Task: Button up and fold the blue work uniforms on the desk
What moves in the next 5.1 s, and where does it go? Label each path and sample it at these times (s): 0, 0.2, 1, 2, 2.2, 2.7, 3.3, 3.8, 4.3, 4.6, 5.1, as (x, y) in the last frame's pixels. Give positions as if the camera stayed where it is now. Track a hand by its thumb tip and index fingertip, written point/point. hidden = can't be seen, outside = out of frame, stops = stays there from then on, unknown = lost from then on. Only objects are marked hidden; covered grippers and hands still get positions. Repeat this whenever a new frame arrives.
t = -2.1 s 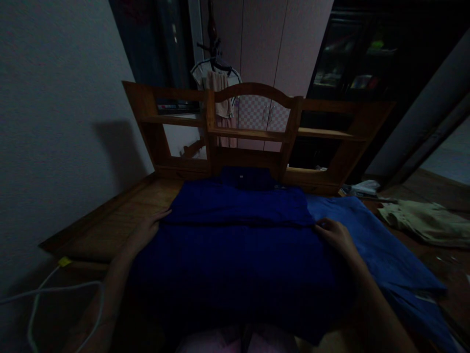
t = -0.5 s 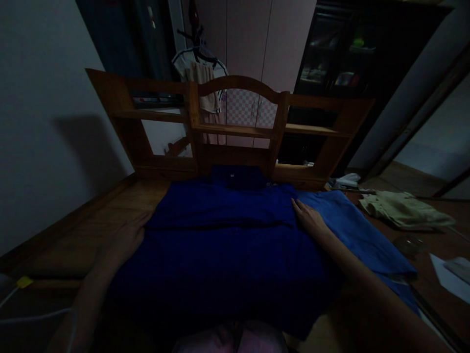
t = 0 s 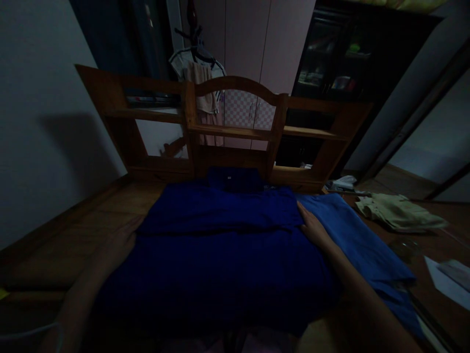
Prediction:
right hand: (305, 225)/(297, 203) (305, 227)/(291, 204) (300, 223)/(281, 211) (271, 236)/(261, 226) (268, 237)/(262, 234) (270, 241)/(256, 229) (273, 240)/(263, 234) (267, 240)/(262, 238) (275, 231)/(270, 229) stops

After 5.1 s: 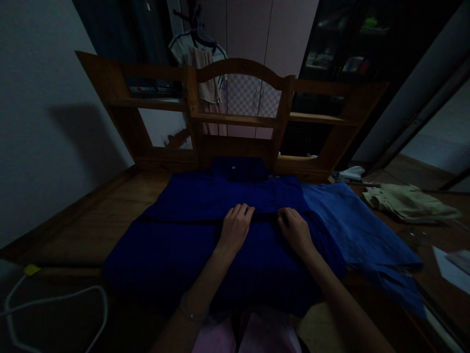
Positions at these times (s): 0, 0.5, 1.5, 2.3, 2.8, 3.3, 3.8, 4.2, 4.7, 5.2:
left hand: (252, 217)/(256, 210) (257, 217)/(253, 214) (250, 215)/(250, 215) (250, 214)/(249, 216) (256, 222)/(253, 217) (255, 223)/(256, 213) (255, 227)/(265, 215) (257, 224)/(263, 219) (261, 227)/(262, 227) (261, 227)/(262, 227)
right hand: (281, 217)/(278, 216) (281, 217)/(278, 216) (294, 212)/(295, 208) (278, 224)/(263, 210) (274, 223)/(266, 217) (278, 221)/(277, 218) (289, 216)/(289, 207) (290, 214)/(291, 214) (292, 214)/(298, 208) (288, 214)/(295, 205)

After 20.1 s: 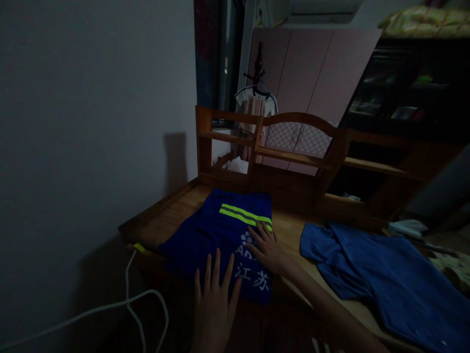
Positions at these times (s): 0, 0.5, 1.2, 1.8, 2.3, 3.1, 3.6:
left hand: (237, 279)/(235, 256) (196, 238)/(181, 229) (170, 238)/(169, 240) (179, 234)/(168, 221) (245, 240)/(238, 222) (239, 253)/(241, 234) (243, 255)/(243, 237)
right hand: (249, 246)/(249, 227) (212, 215)/(209, 208) (225, 188)/(225, 189) (240, 187)/(239, 181) (254, 206)/(253, 199) (252, 297)/(251, 262) (257, 307)/(255, 277)

